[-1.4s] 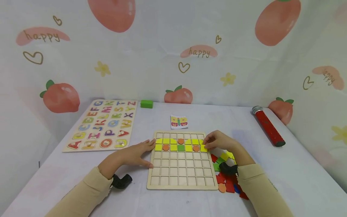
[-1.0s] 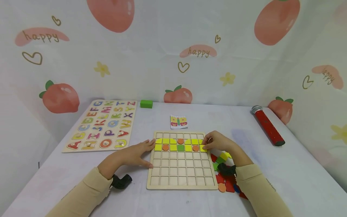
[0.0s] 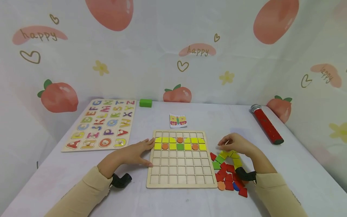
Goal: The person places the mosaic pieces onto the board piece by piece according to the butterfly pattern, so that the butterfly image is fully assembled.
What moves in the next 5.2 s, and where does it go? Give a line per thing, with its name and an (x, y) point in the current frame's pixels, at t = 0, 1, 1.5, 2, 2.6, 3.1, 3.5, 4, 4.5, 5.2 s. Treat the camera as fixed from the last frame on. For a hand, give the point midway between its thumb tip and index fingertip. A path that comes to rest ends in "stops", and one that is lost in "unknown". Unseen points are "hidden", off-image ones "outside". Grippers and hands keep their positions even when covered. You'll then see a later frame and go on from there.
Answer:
yellow quarter-circle tile: hidden (236, 149) (237, 149) (234, 146) (208, 142) (182, 145) (164, 149) (157, 151) stops
right hand: (218, 148) (236, 152) (236, 152) (231, 147) (206, 142) (179, 144) (162, 148) (155, 151) stops

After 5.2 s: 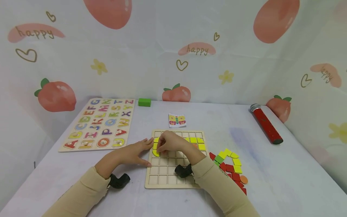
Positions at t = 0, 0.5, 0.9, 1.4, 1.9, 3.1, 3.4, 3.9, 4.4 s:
yellow square tile: (228, 152) (228, 152) (228, 152) (228, 152) (227, 152) (222, 146) (210, 144) (185, 144) (166, 150)
right hand: (156, 152) (177, 147) (200, 142) (216, 146) (224, 151) (219, 144) (208, 142) (184, 142) (164, 149)

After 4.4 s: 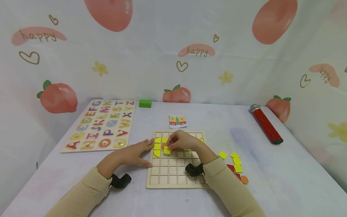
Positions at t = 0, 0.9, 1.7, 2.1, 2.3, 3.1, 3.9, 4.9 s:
yellow square tile: (223, 155) (223, 155) (223, 155) (223, 155) (223, 155) (223, 155) (208, 148) (173, 150)
right hand: (165, 149) (162, 153) (195, 143) (212, 147) (216, 149) (221, 156) (206, 146) (172, 149)

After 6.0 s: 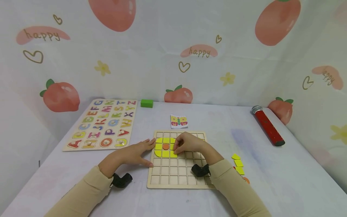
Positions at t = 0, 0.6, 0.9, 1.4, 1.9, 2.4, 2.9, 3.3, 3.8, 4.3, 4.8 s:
green square tile: (221, 161) (221, 161) (221, 161) (221, 161) (220, 161) (220, 160) (214, 152) (196, 149) (183, 151) (181, 154) (181, 154)
right hand: (172, 152) (196, 146) (209, 151) (217, 159) (219, 162) (219, 162) (213, 152) (195, 149) (182, 151) (180, 154) (180, 154)

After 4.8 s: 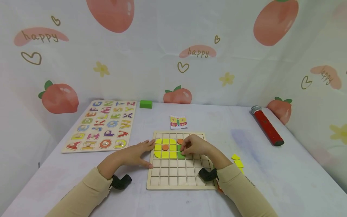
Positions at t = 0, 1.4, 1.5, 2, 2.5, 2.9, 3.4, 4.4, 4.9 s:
yellow square tile: (239, 163) (239, 163) (239, 163) (239, 163) (238, 163) (238, 163) (237, 163) (228, 152) (205, 148)
right hand: (179, 154) (224, 155) (228, 157) (239, 165) (239, 166) (238, 167) (237, 165) (226, 152) (206, 147)

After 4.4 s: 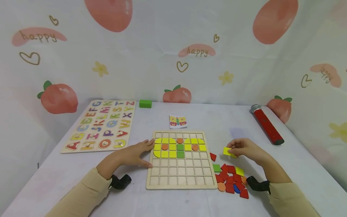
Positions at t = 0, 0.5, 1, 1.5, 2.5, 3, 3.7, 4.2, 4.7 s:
yellow square tile: (228, 151) (204, 147) (191, 150) (189, 153) stops
right hand: (225, 151) (205, 147) (190, 150) (188, 153) (188, 154) (190, 153) (217, 155) (233, 166) (240, 174)

